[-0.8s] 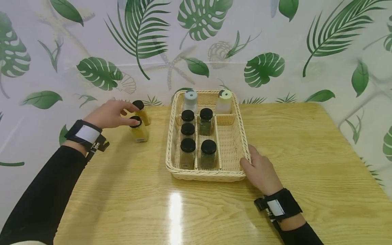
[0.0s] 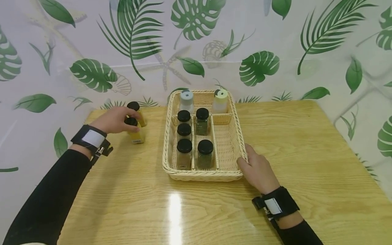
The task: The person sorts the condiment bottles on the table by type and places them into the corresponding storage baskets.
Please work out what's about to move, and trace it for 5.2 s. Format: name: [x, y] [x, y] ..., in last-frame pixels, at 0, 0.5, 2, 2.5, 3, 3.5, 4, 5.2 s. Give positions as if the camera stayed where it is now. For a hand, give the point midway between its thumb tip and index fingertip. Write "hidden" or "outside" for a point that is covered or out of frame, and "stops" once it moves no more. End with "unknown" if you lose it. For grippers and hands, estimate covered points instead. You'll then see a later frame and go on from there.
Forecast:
square jar of yellow spice with black lid: [135, 131] [135, 131] [148, 112] [165, 106] [185, 99] [209, 107] [223, 112] [229, 117]
left hand: [152, 125] [150, 125] [161, 106] [178, 99] [200, 92] [225, 99] [239, 105] [244, 112]

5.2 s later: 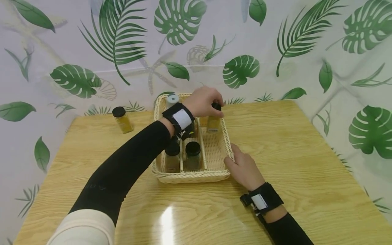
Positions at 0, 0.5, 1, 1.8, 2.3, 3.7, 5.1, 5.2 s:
slim bottle of yellow spice with black lid: [122, 120] [122, 120] [122, 120] [122, 120] [122, 120] [123, 119] [125, 114] [126, 112]
left hand: [228, 113] [225, 114] [222, 115] [222, 116] [219, 112] [141, 112] [140, 108] [142, 106]

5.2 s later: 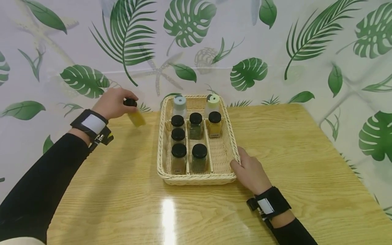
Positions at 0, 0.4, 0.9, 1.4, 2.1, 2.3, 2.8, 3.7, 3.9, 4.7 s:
slim bottle of yellow spice with black lid: [135, 113] [140, 108] [159, 108] [179, 114] [212, 122] [221, 127] [231, 142] [229, 154] [227, 153] [224, 155]
left hand: [149, 107] [156, 101] [175, 102] [194, 107] [225, 116] [232, 121] [243, 136] [239, 149] [238, 148] [235, 149]
right hand: [236, 150] [236, 150] [236, 150] [236, 150] [237, 158] [237, 159] [245, 170] stops

